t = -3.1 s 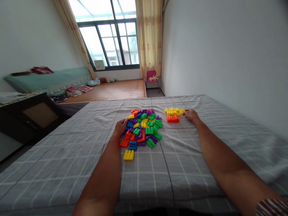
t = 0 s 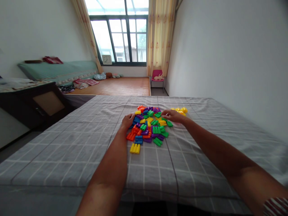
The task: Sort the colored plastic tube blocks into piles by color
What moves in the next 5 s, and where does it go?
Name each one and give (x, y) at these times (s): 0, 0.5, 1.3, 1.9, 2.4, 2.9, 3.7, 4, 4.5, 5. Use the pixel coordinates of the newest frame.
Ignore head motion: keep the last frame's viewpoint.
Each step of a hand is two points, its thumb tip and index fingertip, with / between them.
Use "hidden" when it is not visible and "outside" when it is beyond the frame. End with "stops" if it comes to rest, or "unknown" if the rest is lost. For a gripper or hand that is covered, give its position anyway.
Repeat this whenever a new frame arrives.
yellow tube block: (162, 122) (172, 106) (173, 110) (173, 110) (173, 110) (173, 110) (173, 110) (173, 110) (173, 110) hidden
yellow tube block: (138, 112) (138, 112) (138, 112) (138, 112) (138, 112) (139, 114) (144, 114) (152, 114) (160, 119) (174, 105)
right hand: (162, 119)/(161, 117) (172, 110)/(170, 106) (178, 109)/(175, 106) (147, 119)/(143, 116) (153, 111)/(150, 112) (141, 115)/(137, 115) (146, 116)/(142, 113) (153, 115)/(150, 112) (161, 122)/(158, 118) (173, 107)/(174, 103)

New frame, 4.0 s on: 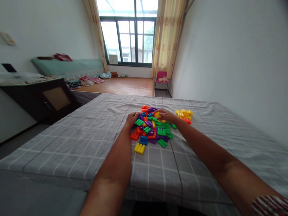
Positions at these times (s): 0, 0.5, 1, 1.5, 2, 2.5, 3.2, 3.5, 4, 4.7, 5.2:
yellow tube block: (157, 115) (165, 120) (179, 107) (180, 111) (181, 110) (181, 110) (181, 110) hidden hidden hidden hidden
yellow tube block: (164, 119) (164, 119) (164, 119) (164, 119) (165, 118) (186, 108) (191, 116) (190, 117) (190, 116) (188, 115) (187, 115)
right hand: (158, 115)/(155, 112) (165, 123)/(162, 119) (179, 109)/(180, 106) (178, 110)/(178, 109) (168, 119)/(164, 115) (183, 112)/(183, 106) (193, 116)/(191, 113) (191, 118)/(186, 116) (193, 118)/(187, 115) (187, 114)/(188, 115) (187, 114)/(188, 115)

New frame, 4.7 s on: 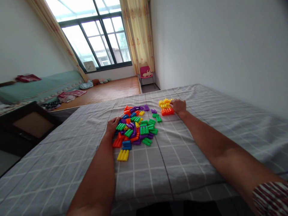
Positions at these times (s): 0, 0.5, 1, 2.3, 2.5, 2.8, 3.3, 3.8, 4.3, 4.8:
purple tube block: hidden hidden hidden hidden hidden hidden hidden hidden (145, 125) (152, 109)
left hand: (121, 118)/(123, 119) (121, 117)/(123, 119) (121, 118)/(123, 119) (114, 115)/(119, 117) (116, 116)/(121, 119) (119, 117)/(123, 121) (114, 119)/(119, 122) stops
right hand: (170, 104)/(171, 104) (170, 104)/(171, 105) (173, 105)/(174, 105) (181, 102)/(179, 101) (183, 103)/(181, 103) (183, 104)/(181, 104) (179, 101)/(179, 100) (144, 118)/(141, 116) (143, 129)/(142, 125) (154, 103)/(152, 106)

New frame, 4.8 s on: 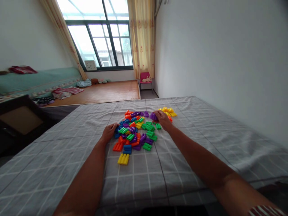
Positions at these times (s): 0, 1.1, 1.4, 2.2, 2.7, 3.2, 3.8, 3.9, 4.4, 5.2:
purple tube block: (153, 116) (183, 111) stops
purple tube block: (145, 114) (145, 114) (145, 114) (136, 115) (140, 120) (183, 109) (188, 115) stops
right hand: (155, 111)/(154, 113) (183, 110)/(186, 109) (181, 110)/(185, 108) (136, 116)/(137, 113) (141, 125)/(137, 120) (181, 112)/(181, 108) (187, 118)/(187, 115) (186, 117)/(187, 114) (185, 116)/(187, 113) (159, 114)/(156, 111)

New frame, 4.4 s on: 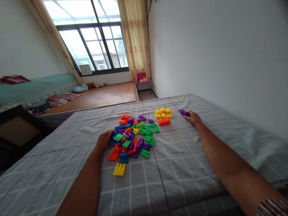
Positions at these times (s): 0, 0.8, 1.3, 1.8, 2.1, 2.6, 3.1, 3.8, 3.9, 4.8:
purple tube block: hidden (132, 123) (132, 122) (151, 124) (171, 118) (174, 121) (177, 124) (179, 120) (181, 116) (186, 112)
right hand: (184, 116)/(185, 113) (156, 117)/(153, 114) (132, 121)/(130, 121) (154, 121)/(151, 120) (170, 115)/(168, 114) (159, 120)/(157, 118) (136, 126)/(137, 123) (177, 122)/(177, 119) (180, 119)/(179, 115) (185, 115)/(182, 110)

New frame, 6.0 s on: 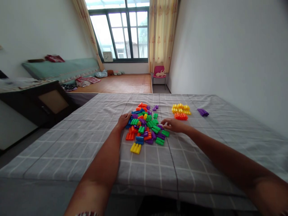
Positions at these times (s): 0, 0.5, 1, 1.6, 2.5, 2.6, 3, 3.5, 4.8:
purple tube block: (206, 113) (206, 113) (206, 113) (208, 111) (220, 113) (219, 113) (216, 112) (214, 112) hidden
purple tube block: (161, 127) (174, 119) (208, 111) (209, 109) (217, 111) (216, 112) (212, 111) (209, 110) hidden
right hand: (163, 127)/(161, 126) (173, 121)/(172, 119) (210, 110)/(211, 109) (202, 111)/(208, 109) (213, 113)/(221, 112) (213, 113)/(221, 113) (209, 113)/(217, 111) (209, 113)/(214, 112) (197, 111)/(196, 111)

